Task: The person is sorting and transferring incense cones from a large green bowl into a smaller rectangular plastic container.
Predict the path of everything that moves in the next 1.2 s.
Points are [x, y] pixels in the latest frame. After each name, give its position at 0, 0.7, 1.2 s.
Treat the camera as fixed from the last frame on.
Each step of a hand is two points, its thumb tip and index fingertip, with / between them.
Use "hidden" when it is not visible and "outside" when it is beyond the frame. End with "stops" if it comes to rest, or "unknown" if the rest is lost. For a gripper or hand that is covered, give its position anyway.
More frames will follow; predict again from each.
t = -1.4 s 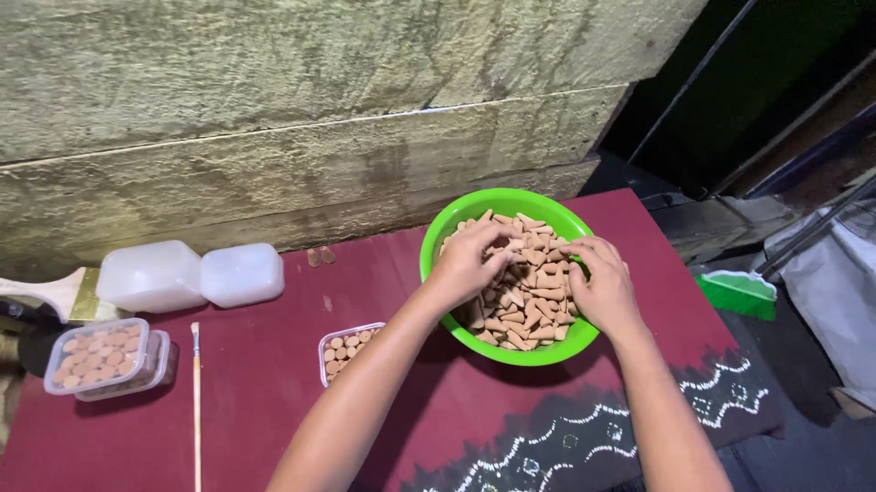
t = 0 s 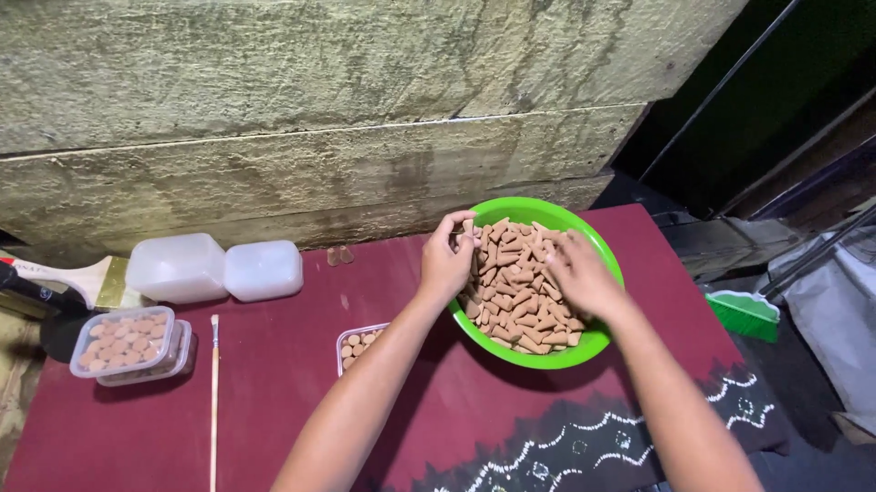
right hand: [545, 261]/[548, 239] [493, 281]/[483, 258] [516, 327]/[494, 300]

